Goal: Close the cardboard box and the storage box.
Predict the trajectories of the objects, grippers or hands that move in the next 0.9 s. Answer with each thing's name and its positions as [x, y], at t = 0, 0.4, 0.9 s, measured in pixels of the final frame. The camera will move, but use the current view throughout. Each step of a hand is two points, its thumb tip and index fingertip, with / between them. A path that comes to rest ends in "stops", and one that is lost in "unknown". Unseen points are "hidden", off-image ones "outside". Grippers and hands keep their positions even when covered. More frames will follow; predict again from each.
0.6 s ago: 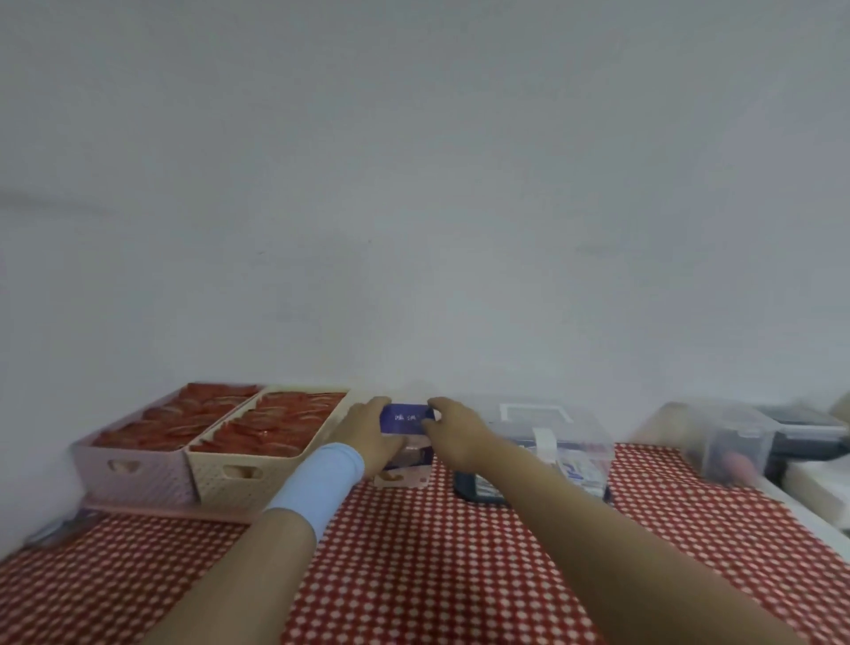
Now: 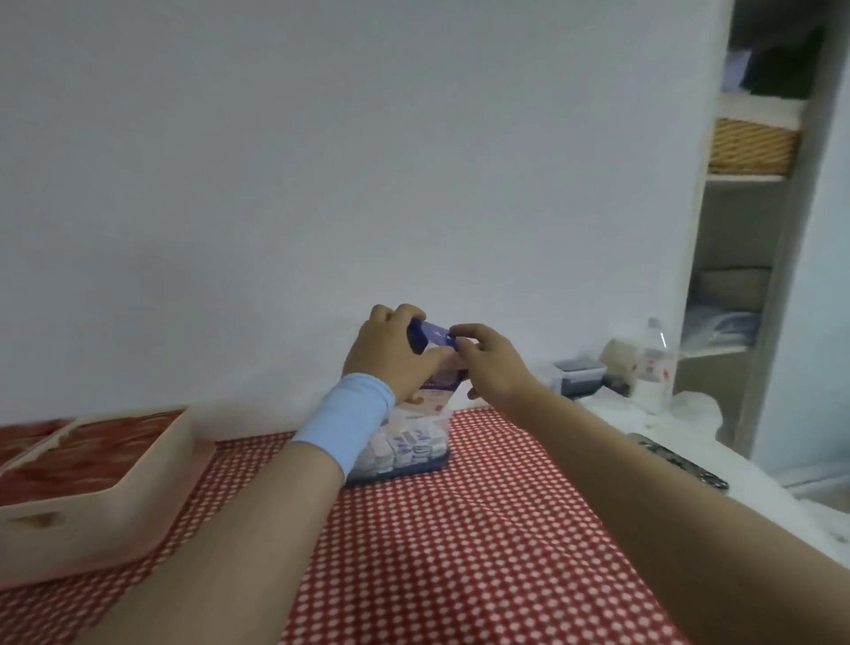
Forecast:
small purple and pink package: [436, 366] [688, 403] outside
left hand: [445, 347]/[424, 315] [705, 389]/[664, 342] outside
right hand: [464, 340]/[454, 331] [725, 387]/[711, 379] outside

